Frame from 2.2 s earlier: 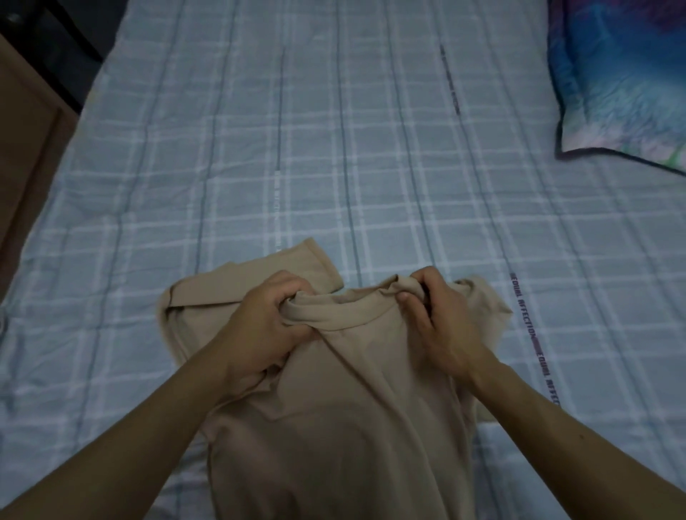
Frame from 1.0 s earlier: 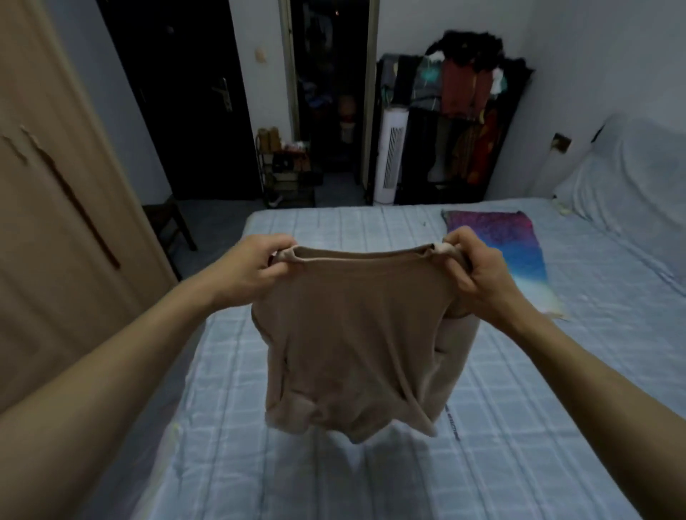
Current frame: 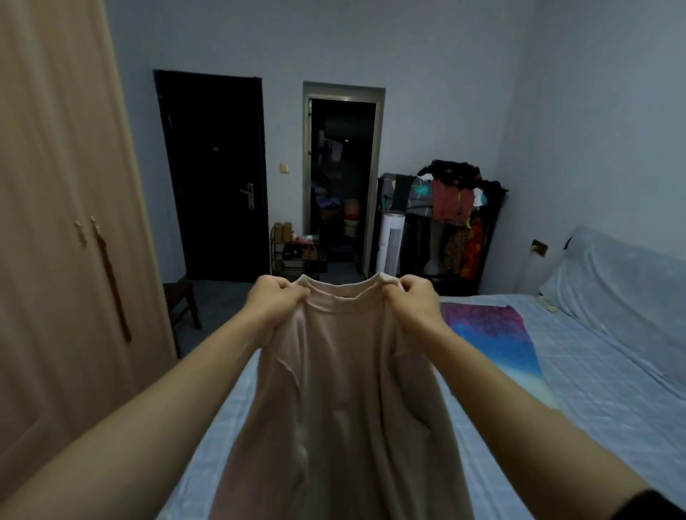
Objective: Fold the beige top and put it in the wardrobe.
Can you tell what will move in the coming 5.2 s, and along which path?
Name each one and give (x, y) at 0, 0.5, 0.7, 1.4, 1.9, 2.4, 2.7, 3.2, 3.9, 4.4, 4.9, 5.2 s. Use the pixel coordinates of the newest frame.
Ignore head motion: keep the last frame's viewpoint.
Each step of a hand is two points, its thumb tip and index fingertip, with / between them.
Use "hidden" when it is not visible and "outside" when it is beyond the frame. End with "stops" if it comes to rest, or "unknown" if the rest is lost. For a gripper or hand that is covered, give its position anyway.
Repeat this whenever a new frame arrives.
beige long-sleeved top: (343, 407) (334, 376) (331, 377) (367, 389) (373, 400) (347, 404) (348, 406) (374, 369) (329, 425) (355, 383) (350, 392) (352, 394)
left hand: (308, 289)/(303, 303) (341, 268)/(338, 275) (330, 276)/(345, 275) (338, 307)/(332, 266) (370, 297)/(371, 296) (377, 289)/(377, 290) (350, 293)/(349, 290) (332, 271)/(329, 268) (323, 312)/(319, 311) (329, 295)/(319, 300) (325, 298)/(320, 303) (325, 298)/(324, 298)
right hand: (389, 282)/(392, 298) (346, 262)/(343, 274) (339, 264)/(340, 270) (377, 287)/(364, 284) (396, 297)/(385, 292) (386, 377)/(388, 366) (400, 378)/(395, 380) (442, 330)/(439, 326) (423, 417)/(410, 407) (434, 361)/(436, 369) (445, 365)/(434, 361) (445, 362)/(437, 360)

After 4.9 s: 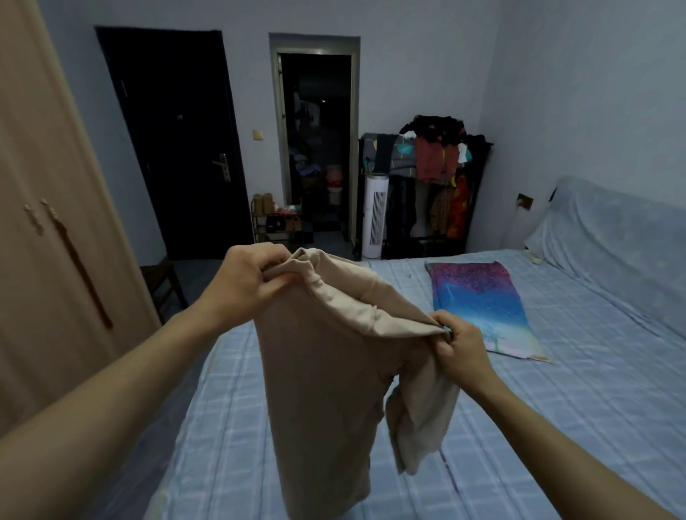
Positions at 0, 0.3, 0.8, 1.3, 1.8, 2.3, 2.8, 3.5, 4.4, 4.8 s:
beige long-sleeved top: (334, 370) (338, 372) (346, 335) (341, 258) (327, 510) outside outside outside outside outside
left hand: (297, 272)/(291, 279) (298, 273)/(296, 273) (309, 253)/(309, 253) (294, 222)/(294, 222) outside outside outside outside outside/(422, 505) outside
right hand: (434, 333)/(422, 331) (434, 330)/(426, 329) (413, 297)/(408, 296) (416, 261)/(405, 251) (400, 518)/(399, 516) outside outside outside (447, 511)/(441, 497) outside

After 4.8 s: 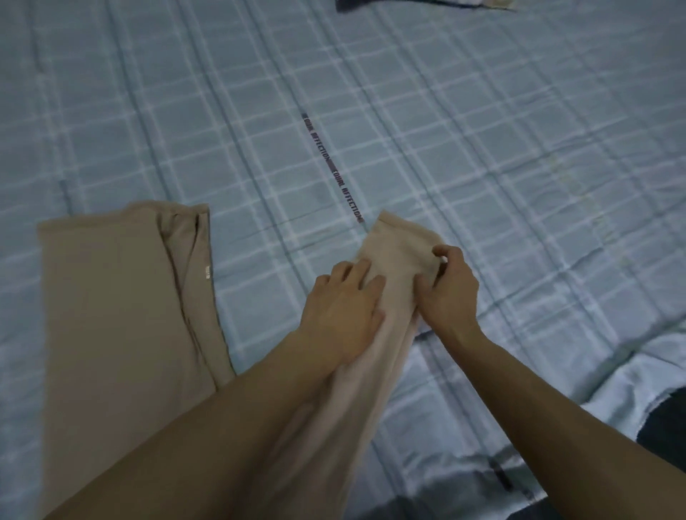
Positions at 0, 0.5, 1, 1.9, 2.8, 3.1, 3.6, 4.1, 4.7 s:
beige long-sleeved top: (193, 391) (189, 373) (203, 352) (175, 373) (201, 393) (201, 393) (201, 393) (201, 393) (157, 415)
left hand: (383, 306)/(383, 272) (415, 249)/(417, 247) (337, 220)/(343, 226) (54, 287)/(15, 242) (115, 316)/(112, 277) (142, 495)/(152, 437) outside outside outside
right hand: (421, 275)/(433, 251) (394, 280)/(414, 233) (357, 261)/(349, 224) (117, 324)/(127, 280) (130, 387)/(150, 330) outside/(160, 453) outside outside outside

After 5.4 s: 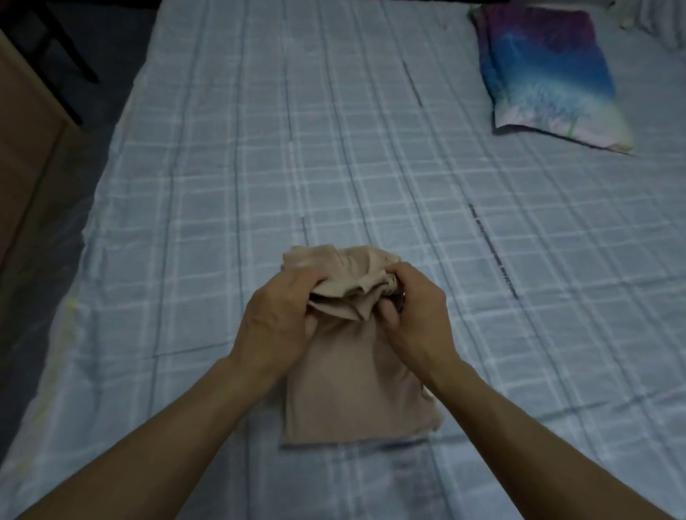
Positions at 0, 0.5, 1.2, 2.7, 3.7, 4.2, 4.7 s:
beige long-sleeved top: (352, 354) (346, 332) (346, 332) (362, 367) (354, 324) stops
left hand: (318, 310)/(323, 282) (337, 292)/(331, 266) (340, 300)/(329, 267) (340, 408)/(345, 386) (350, 332)/(348, 297) (353, 343)/(349, 301) (330, 375)/(345, 337)
right hand: (384, 300)/(378, 287) (347, 279)/(355, 257) (348, 299)/(356, 266) (416, 412)/(405, 374) (358, 325)/(364, 293) (363, 328)/(363, 293) (371, 359)/(366, 318)

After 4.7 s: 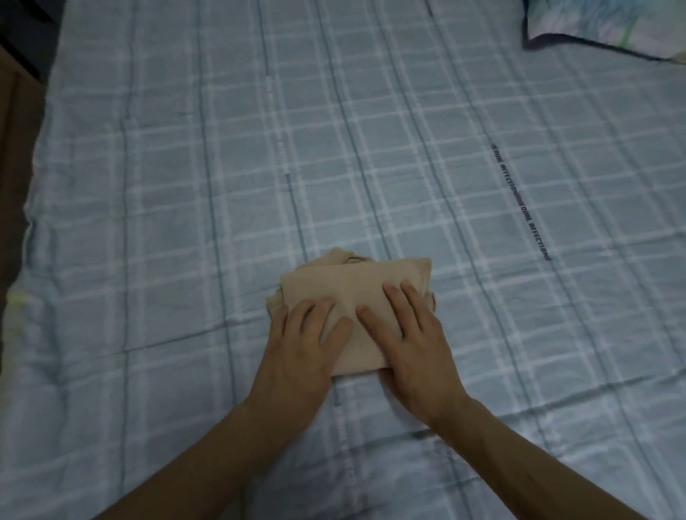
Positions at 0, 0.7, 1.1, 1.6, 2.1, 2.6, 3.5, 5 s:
beige long-sleeved top: (352, 313) (316, 283) hidden hidden hidden hidden hidden outside
left hand: (326, 369)/(341, 324) (216, 354)/(231, 303) unknown
right hand: (375, 348)/(366, 302) (388, 332)/(377, 262) unknown

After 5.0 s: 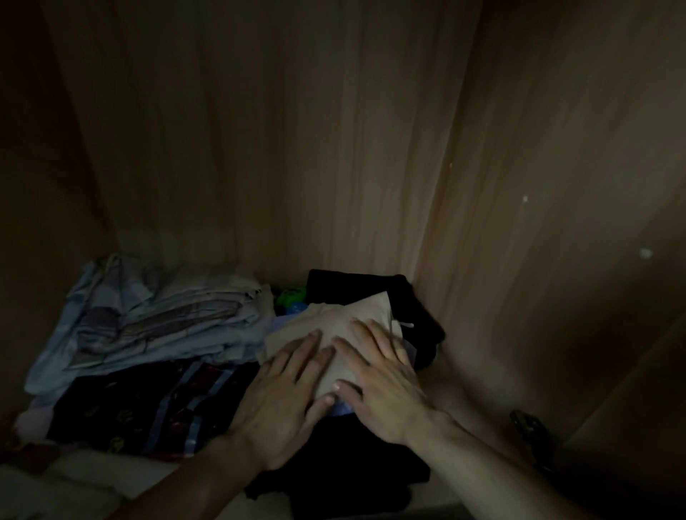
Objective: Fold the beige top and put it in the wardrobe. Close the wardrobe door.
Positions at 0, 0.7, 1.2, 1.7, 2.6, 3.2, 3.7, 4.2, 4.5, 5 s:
left hand: (334, 394)/(330, 349) (350, 384)/(346, 337) (331, 362)/(320, 327) (339, 130)/(320, 137) unknown
right hand: (333, 381)/(335, 336) (342, 367)/(344, 331) (370, 350)/(372, 310) (534, 119)/(491, 109) unknown

